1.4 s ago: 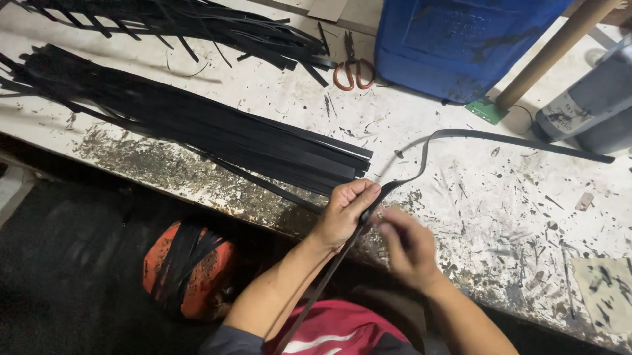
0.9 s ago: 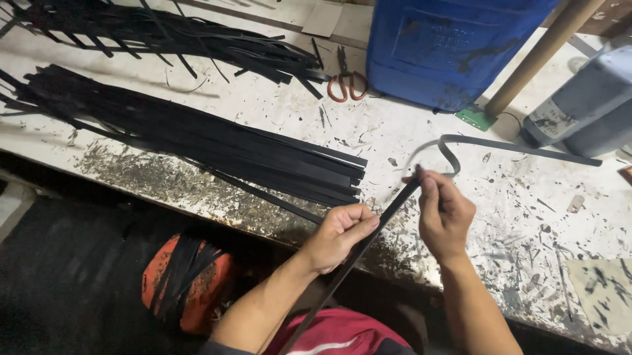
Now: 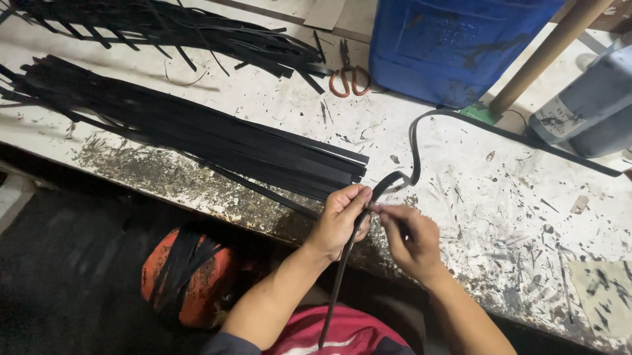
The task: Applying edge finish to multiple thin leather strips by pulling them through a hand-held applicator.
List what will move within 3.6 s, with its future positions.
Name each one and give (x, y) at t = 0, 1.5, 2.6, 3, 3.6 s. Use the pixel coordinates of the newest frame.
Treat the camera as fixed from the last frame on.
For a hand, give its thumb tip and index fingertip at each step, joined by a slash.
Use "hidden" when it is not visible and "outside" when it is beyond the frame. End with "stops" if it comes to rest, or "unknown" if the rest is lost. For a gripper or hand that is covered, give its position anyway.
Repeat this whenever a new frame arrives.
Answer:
long black leather strip: (389, 180) (384, 184) (376, 171) (404, 206) (375, 205)
small dark reddish edge applicator: (375, 208) (344, 254) (348, 260) (419, 212) (368, 247)
left hand: (370, 187)/(373, 205) (370, 189)/(371, 201) (360, 178)/(357, 195) (384, 235)/(378, 250) (366, 205)/(370, 213)
right hand: (372, 220)/(370, 212) (368, 256)/(359, 258) (359, 265)/(355, 260) (428, 207)/(405, 206) (355, 249)/(382, 262)

